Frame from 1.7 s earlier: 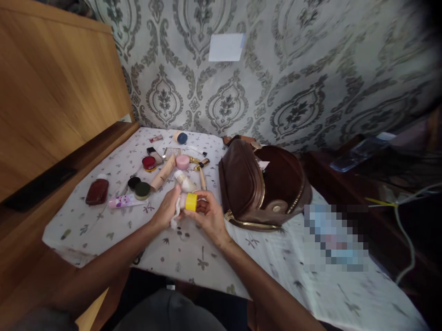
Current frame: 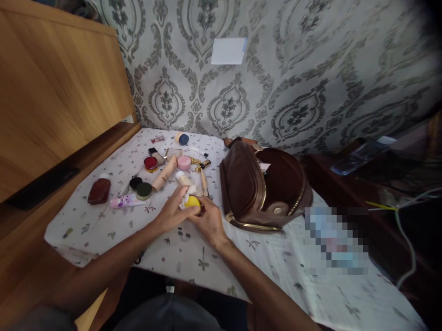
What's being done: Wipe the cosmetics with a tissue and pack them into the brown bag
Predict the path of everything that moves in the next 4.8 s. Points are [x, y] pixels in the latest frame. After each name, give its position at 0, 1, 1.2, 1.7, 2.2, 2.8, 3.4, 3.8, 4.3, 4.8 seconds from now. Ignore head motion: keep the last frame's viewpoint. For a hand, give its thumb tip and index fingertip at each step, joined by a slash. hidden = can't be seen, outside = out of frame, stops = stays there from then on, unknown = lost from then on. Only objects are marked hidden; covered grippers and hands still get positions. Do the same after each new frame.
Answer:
small jar with yellow lid: [192, 203] [257, 207] [303, 179] [271, 200] [266, 203] [261, 205] stops
white tissue: [186, 195] [218, 216] [258, 230] [258, 232] [254, 234] [254, 237] [255, 236] [256, 236] [262, 228] [257, 227]
left hand: [198, 204]/[196, 193] [231, 206]/[231, 209] [272, 229]/[278, 204] [267, 230]/[293, 220] [265, 231]/[289, 221] [264, 233]/[289, 222] [262, 230]/[283, 223] [259, 232]/[282, 223] [260, 213]/[283, 206] [254, 213]/[279, 206]
right hand: [190, 211]/[189, 201] [259, 219]/[256, 196] [314, 180]/[312, 173] [273, 204]/[284, 198] [268, 213]/[263, 207] [276, 208]/[269, 200] [286, 229]/[286, 234] [281, 232]/[288, 238] [302, 231]/[296, 237] unknown

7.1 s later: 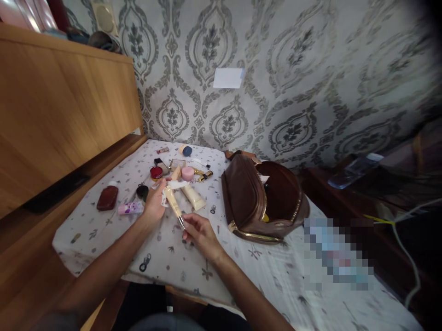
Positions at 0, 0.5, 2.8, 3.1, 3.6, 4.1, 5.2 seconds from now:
white tissue: [170, 188] [165, 195] [186, 225] [217, 221] [253, 212] hidden [252, 212]
slim beige tube with metallic cap: [175, 205] [173, 213] [191, 205] [261, 210] [379, 214] [293, 194] [271, 190]
left hand: [169, 176]/[171, 181] [163, 172]/[168, 191] [197, 213]/[192, 213] [229, 218]/[232, 223] [252, 197]/[268, 197] unknown
right hand: [181, 222]/[180, 221] [180, 224]/[176, 223] [205, 213]/[202, 224] [293, 222]/[276, 230] [417, 217]/[389, 226] [297, 194]/[293, 203] [280, 201]/[278, 207]

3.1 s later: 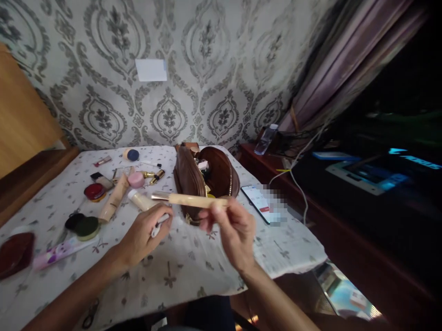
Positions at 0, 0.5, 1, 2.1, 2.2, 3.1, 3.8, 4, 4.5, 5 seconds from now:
white tissue: [159, 225] [194, 201] hidden [192, 202] [191, 202] [180, 214] [168, 231] [164, 232] [139, 209] [144, 208]
slim beige tube with metallic cap: [190, 200] [265, 172] [220, 172] [205, 175] [205, 175] hidden hidden hidden hidden hidden
left hand: [171, 217]/[175, 221] [191, 187]/[205, 182] unknown
right hand: [212, 203]/[205, 214] [281, 169]/[271, 180] [221, 173]/[221, 182] [214, 183]/[214, 188] [216, 190]/[221, 200] [232, 208]/[218, 199] [178, 215]/[167, 214] [152, 200]/[147, 199] [136, 174]/[133, 171] [123, 182]/[123, 171]

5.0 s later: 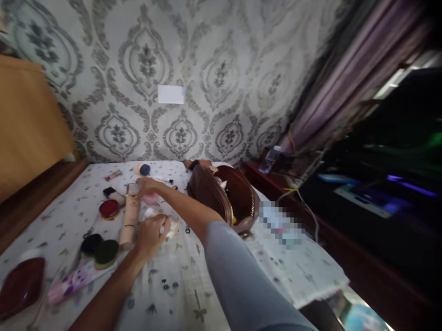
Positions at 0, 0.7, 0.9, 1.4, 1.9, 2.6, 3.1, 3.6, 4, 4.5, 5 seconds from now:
white tissue: [164, 229] [166, 226] [163, 224] [147, 228] [172, 246] [176, 273] [162, 241] [165, 249] [167, 264] [161, 252] [169, 246]
square gold and black compact: [133, 189] [138, 173] [150, 178] [180, 227] [179, 244] [185, 249] [176, 245] [179, 236] [180, 241] [179, 245] [175, 255]
left hand: [169, 217]/[167, 228] [169, 221]/[169, 217] [163, 222]/[163, 218] [150, 203]/[153, 207] [182, 245]/[181, 231] [191, 265]/[193, 255] [169, 234]/[168, 223] [170, 236]/[171, 224] [176, 252]/[172, 223] [163, 231]/[169, 223] [173, 239]/[174, 237]
right hand: [136, 198]/[135, 186] [131, 181]/[146, 173] [143, 183]/[152, 179] [178, 238]/[176, 223] [173, 262]/[176, 223] [178, 262]/[183, 216] [173, 262]/[181, 218] [175, 248]/[190, 214] [178, 252]/[177, 228] [190, 243]/[173, 256] [174, 257]/[174, 228]

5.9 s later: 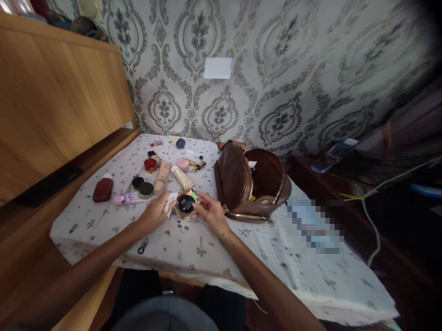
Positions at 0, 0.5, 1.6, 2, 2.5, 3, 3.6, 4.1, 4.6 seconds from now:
white tissue: [171, 201] [188, 193] [187, 196] [176, 188] [186, 193] [196, 181] [190, 184] [194, 191] [200, 192]
square gold and black compact: [186, 204] [199, 203] [200, 197] [193, 196] [201, 190] [201, 199] [201, 192] [199, 204] [203, 208]
left hand: [174, 200]/[171, 203] [190, 199]/[193, 186] [191, 205]/[195, 185] [182, 185]/[186, 180] [185, 200]/[193, 185] [197, 200]/[202, 183] [191, 199]/[192, 177] [193, 181]/[202, 184] [198, 182]/[200, 185]
right hand: [192, 204]/[192, 192] [201, 196]/[201, 193] [201, 197]/[200, 191] [198, 200]/[198, 198] [200, 197]/[200, 192] [209, 186]/[198, 189] [210, 185]/[198, 184] [200, 192]/[192, 201] [205, 189]/[194, 195]

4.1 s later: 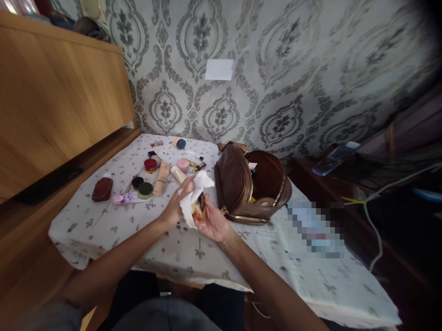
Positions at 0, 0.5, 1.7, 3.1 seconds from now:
white tissue: [193, 192] [199, 193] [175, 189] [193, 191]
square gold and black compact: [199, 205] [202, 209] [195, 192] [295, 166]
left hand: [192, 182]/[202, 185] [198, 183]/[200, 186] [187, 203]/[186, 187] [205, 195]/[189, 201]
right hand: [200, 193]/[192, 202] [205, 191]/[194, 196] [206, 201]/[202, 187] [303, 171]/[304, 152]

